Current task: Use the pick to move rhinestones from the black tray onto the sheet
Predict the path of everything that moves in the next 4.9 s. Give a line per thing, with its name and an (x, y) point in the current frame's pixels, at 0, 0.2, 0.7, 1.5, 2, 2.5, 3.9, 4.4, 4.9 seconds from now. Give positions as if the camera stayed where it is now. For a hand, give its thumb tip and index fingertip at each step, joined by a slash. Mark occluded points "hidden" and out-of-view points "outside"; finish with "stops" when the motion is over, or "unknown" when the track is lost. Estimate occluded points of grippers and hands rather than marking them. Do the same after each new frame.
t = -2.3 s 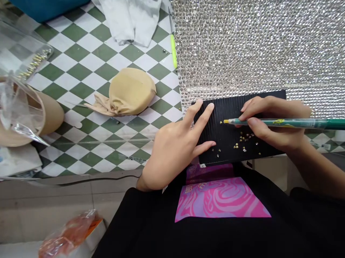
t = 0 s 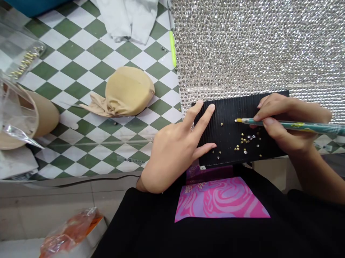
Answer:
green pick pen with yellow tip: (295, 125) (295, 126) (276, 78) (273, 71) (238, 77) (283, 88) (287, 125) (250, 72) (249, 73)
right hand: (261, 120)/(257, 124) (257, 121)/(255, 124) (227, 78)/(225, 85) (219, 75)/(222, 83) (198, 84)/(204, 86) (236, 88)/(235, 93) (248, 123)/(246, 128) (209, 79)/(211, 84) (206, 79)/(209, 84)

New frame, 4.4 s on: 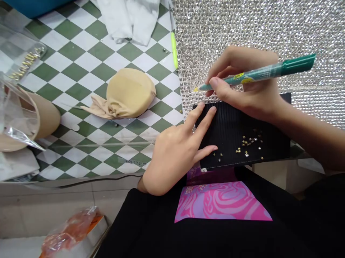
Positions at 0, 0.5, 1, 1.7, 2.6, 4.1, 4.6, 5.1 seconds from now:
green pick pen with yellow tip: (253, 76) (253, 76) (334, 90) (336, 156) (335, 159) hidden (321, 148) (315, 149)
right hand: (211, 82)/(214, 87) (208, 82)/(211, 87) (320, 107)/(315, 96) (285, 133)/(298, 136) (279, 133)/(294, 145) unknown

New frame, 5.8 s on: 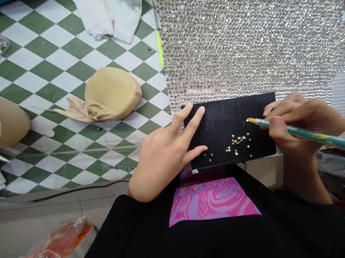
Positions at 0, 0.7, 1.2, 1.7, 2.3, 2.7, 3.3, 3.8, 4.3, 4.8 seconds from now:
green pick pen with yellow tip: (273, 113) (246, 77) (280, 71) (300, 128) (294, 143) (298, 100) (228, 46) (293, 107) (295, 138) (299, 137)

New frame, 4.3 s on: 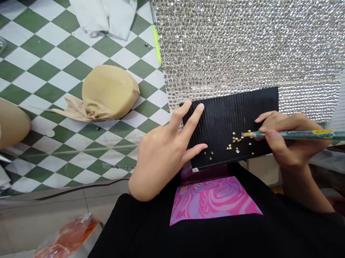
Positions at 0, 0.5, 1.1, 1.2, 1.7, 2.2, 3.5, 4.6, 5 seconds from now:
green pick pen with yellow tip: (299, 135) (303, 134) (266, 33) (240, 34) (237, 37) (236, 36) (261, 26) (255, 61) (287, 41)
right hand: (259, 131)/(266, 138) (260, 129)/(267, 137) (202, 75)/(215, 74) (191, 76)/(205, 76) (190, 76)/(206, 75) (190, 76)/(204, 74) (204, 66)/(211, 70) (208, 86)/(207, 86) (227, 63)/(219, 63)

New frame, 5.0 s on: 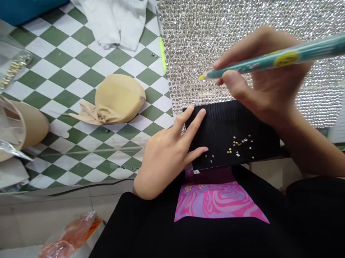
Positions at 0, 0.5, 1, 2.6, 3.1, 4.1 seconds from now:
green pick pen with yellow tip: (280, 59) (270, 63) (254, 69) hidden (262, 54) (303, 148)
right hand: (227, 76)/(220, 75) (222, 83)/(215, 82) (211, 88)/(210, 92) unknown

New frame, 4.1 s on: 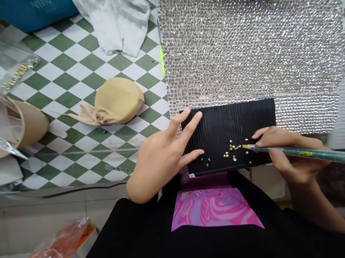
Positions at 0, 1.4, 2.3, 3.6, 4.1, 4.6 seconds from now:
green pick pen with yellow tip: (299, 153) (259, 67) (291, 161) (302, 157) (301, 156) (287, 130)
right hand: (265, 149)/(260, 144) (213, 87)/(213, 94) (260, 155)/(252, 149) (274, 153)/(269, 148) (274, 153)/(270, 147) unknown

